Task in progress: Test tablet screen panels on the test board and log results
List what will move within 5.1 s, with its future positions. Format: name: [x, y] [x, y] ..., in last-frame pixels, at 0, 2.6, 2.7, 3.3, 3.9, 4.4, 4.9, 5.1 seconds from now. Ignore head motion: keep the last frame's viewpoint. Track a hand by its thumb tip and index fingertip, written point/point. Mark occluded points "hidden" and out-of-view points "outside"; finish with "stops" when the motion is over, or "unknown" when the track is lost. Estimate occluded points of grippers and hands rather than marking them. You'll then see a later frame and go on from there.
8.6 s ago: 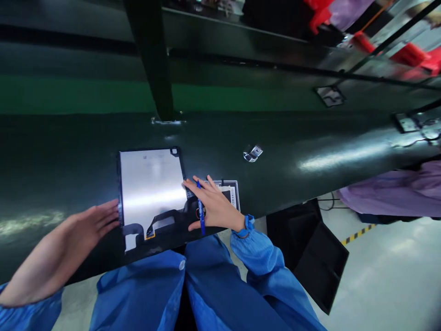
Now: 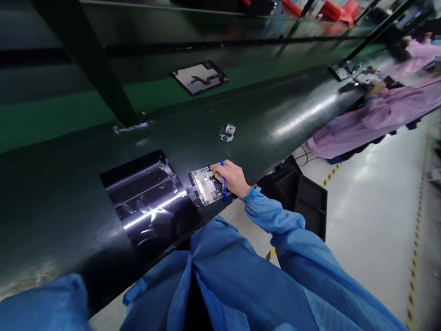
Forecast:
tablet screen panel: [148, 202] [148, 202] [148, 202] [155, 200] [149, 201] [131, 288] [176, 259] [167, 266]

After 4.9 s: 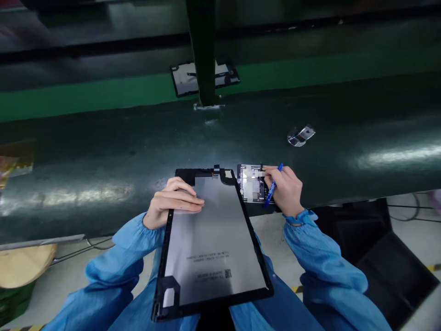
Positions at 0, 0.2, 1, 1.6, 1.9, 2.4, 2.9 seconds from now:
tablet screen panel: [210, 239] [206, 244] [175, 263] [199, 130] [200, 137] [198, 209] [199, 203]
left hand: [194, 211]/[204, 210] [193, 214]/[202, 213] [183, 211]/[190, 211] [178, 167]/[177, 165] [179, 174]/[177, 170] [180, 200]/[198, 198] [198, 180]/[208, 172]

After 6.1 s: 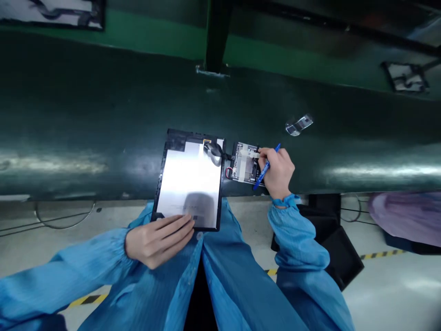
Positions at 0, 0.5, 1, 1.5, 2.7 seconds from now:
tablet screen panel: [191, 180] [194, 162] [192, 170] [190, 170] [189, 163]
blue pen: [267, 167] [270, 169] [275, 164] [226, 160] [224, 155]
left hand: [181, 245]/[194, 234] [201, 125]/[208, 128] [193, 133]/[201, 130] [206, 133]/[206, 140] [203, 134]/[211, 138]
right hand: [265, 155]/[259, 156] [264, 157]/[259, 157] [269, 153]/[266, 153] [215, 152]/[209, 147] [214, 150]/[208, 150]

